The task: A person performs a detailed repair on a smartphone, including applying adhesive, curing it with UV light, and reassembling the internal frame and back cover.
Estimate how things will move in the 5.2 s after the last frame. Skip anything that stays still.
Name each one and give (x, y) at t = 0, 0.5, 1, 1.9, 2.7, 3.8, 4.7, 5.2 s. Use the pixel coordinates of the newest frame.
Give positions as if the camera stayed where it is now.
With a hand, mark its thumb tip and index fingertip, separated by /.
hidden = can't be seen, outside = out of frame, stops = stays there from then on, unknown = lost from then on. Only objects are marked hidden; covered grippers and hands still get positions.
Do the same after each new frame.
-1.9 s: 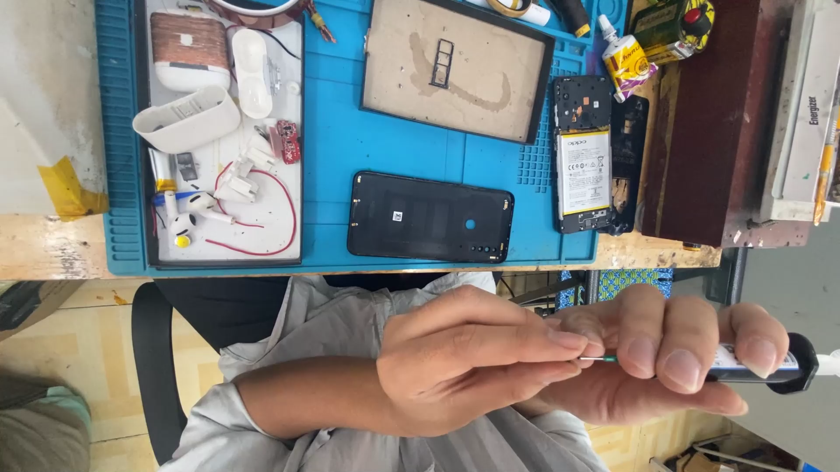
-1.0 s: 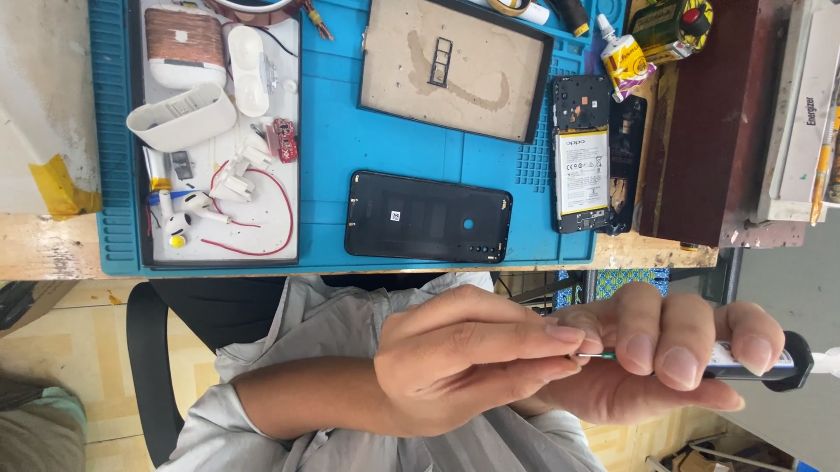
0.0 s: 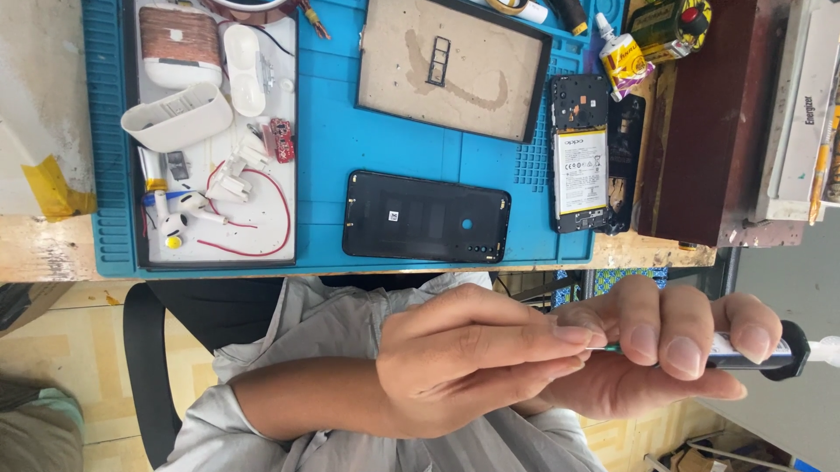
adhesive syringe with needle: (730, 350) (761, 309) outside outside outside hidden hidden hidden
tiny phone component: (587, 349) (526, 324) (448, 334) (426, 322) (407, 371) outside outside outside
green and yellow patterned UV lamp: (671, 30) (671, 30) (671, 30) (671, 30) hidden outside outside outside
left hand: (562, 369)/(564, 337) (514, 336)/(507, 313) (447, 335)/(446, 330) (420, 317)/(426, 304) (405, 372)/(407, 364) outside outside outside
right hand: (735, 385)/(743, 348) (784, 336)/(792, 284) outside outside unknown

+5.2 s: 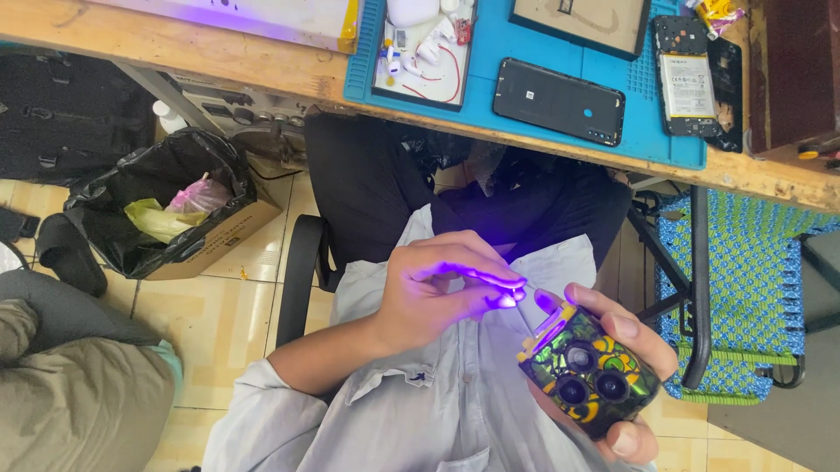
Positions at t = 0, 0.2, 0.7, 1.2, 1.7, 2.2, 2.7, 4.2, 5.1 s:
tiny phone component: (513, 291) (508, 294) (510, 301) (510, 303) (511, 305) (510, 304) (509, 311) (515, 310) (501, 304)
green and yellow patterned UV lamp: (589, 371) (588, 377) (593, 386) (593, 390) (596, 391) (594, 387) (589, 398) (599, 401) (556, 404)
left hand: (508, 295)/(511, 276) (503, 299)/(506, 276) (502, 302)/(509, 281) (508, 307)/(510, 285) (508, 309)/(510, 288) (505, 307)/(508, 288) (499, 311)/(515, 294) (507, 310)/(514, 293) (499, 299)/(505, 286)
right hand: (618, 429)/(624, 348) (621, 436)/(624, 357) (631, 442)/(626, 366) (628, 446)/(622, 345) (629, 452)/(625, 348) (630, 447)/(627, 348) (621, 457)/(617, 351) (637, 464)/(626, 371) (571, 465)/outside

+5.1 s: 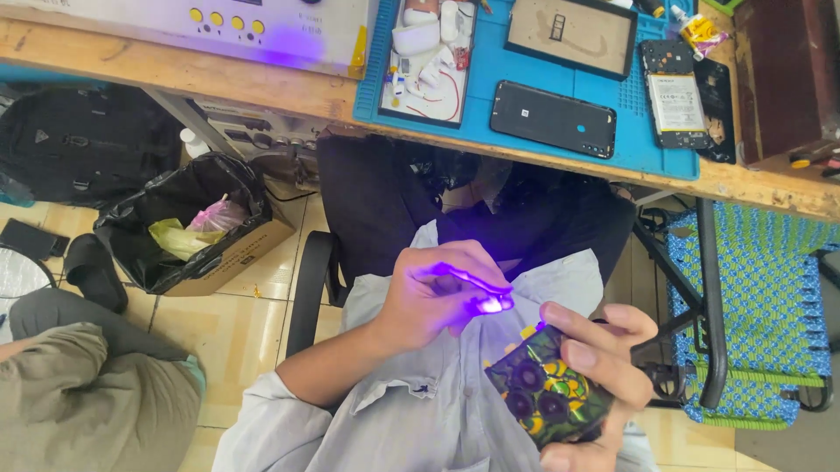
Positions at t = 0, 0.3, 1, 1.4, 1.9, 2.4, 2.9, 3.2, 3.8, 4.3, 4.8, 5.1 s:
tiny phone component: (499, 300) (504, 304) (503, 301) (499, 295) (487, 281) (491, 286) (485, 294) (482, 289) (479, 288) (483, 290) stops
green and yellow patterned UV lamp: (549, 387) (563, 394) (564, 387) (558, 377) (534, 344) (553, 361) (534, 363) stops
left hand: (497, 296)/(502, 283) (497, 302)/(503, 287) (498, 302)/(504, 285) (496, 296)/(501, 283) (493, 280)/(494, 270) (498, 286)/(497, 275) (491, 290)/(490, 277) (489, 286)/(486, 275) (486, 286)/(484, 274) (491, 289)/(488, 275) stops
right hand: (566, 452)/(553, 453) (569, 446)/(576, 433) (580, 439)/(571, 459) (568, 429)/(564, 435) (502, 378)/(550, 319) (527, 404)/(535, 418) (493, 400)/(550, 339) (495, 392)/(548, 327) (519, 399)/(540, 321) (500, 394)/(546, 325) (495, 400)/(548, 329) (496, 404)/(546, 327)

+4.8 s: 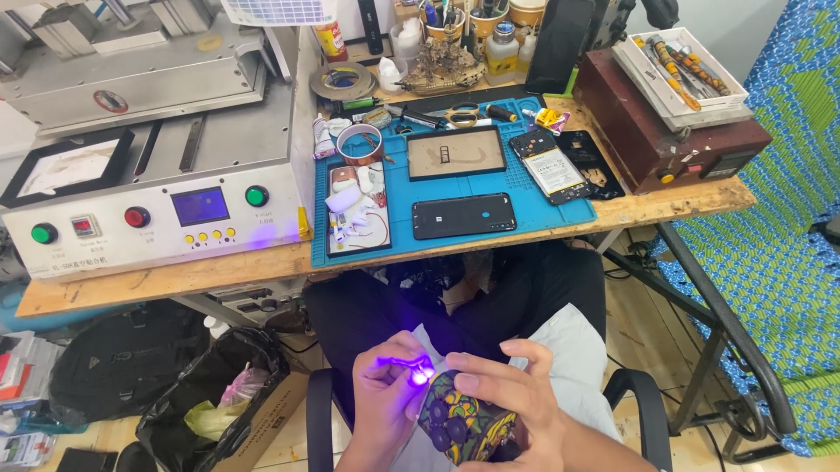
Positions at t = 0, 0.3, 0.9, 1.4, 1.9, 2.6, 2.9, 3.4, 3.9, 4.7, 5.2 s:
right hand: (451, 467)/(465, 385) (454, 471)/(464, 383) (455, 471)/(466, 395) outside/(466, 386) outside/(466, 386) (457, 468)/(464, 386) (474, 465)/(466, 384) (453, 468)/(461, 405) outside/(461, 438) outside/(465, 399) outside/(458, 471)

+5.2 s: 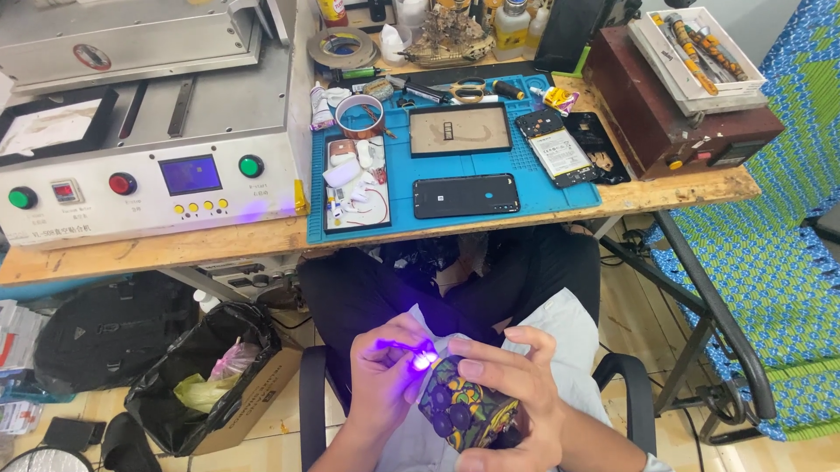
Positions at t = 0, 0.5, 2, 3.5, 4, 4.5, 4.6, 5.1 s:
right hand: (458, 457)/(458, 456) (465, 453)/(459, 457) (470, 457)/(461, 461) (467, 455)/(460, 462) (468, 457)/(461, 462) (469, 458)/(461, 462) (470, 458)/(461, 462) (483, 459)/(470, 452)

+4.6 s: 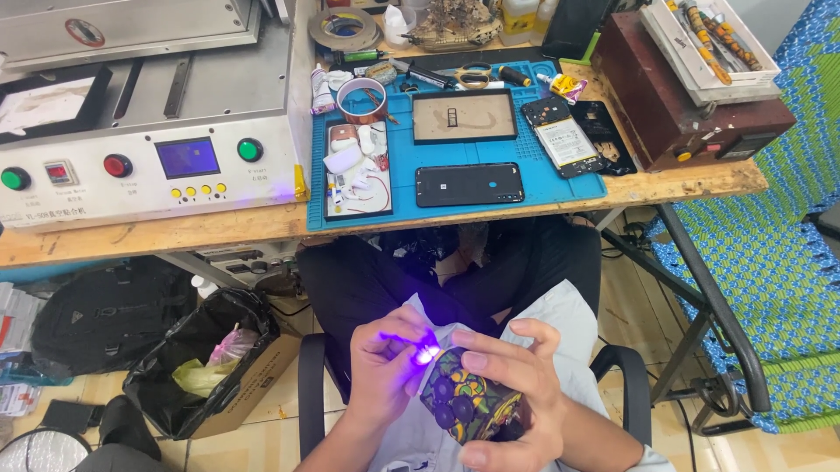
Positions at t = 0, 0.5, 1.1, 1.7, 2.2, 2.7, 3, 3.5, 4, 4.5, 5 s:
tiny phone component: (428, 351) (430, 348) (437, 351) (439, 354) (439, 361) (441, 367) (439, 366) (437, 366) (430, 362) (431, 356) (490, 295)
green and yellow patterned UV lamp: (471, 397) (477, 396) (496, 409) (510, 422) (534, 434) (504, 428) (511, 427) (487, 422) (476, 413) (477, 403) (524, 327)
left hand: (427, 348)/(425, 340) (432, 346)/(429, 337) (434, 351)/(431, 337) (439, 358)/(431, 342) (442, 368)/(432, 350) (444, 373)/(436, 352) (441, 370)/(435, 352) (439, 367)/(431, 354) (435, 364)/(427, 352) (435, 358)/(429, 346) (489, 293)/(486, 285)
right hand: (473, 448)/(464, 452) (485, 449)/(473, 443) (514, 462)/(504, 422) (549, 462)/(532, 393) (492, 430)/(547, 398) (548, 460)/(527, 400) (553, 466)/(535, 399) outside/(494, 455) outside (491, 459)/(478, 457) (530, 368)/(528, 351)

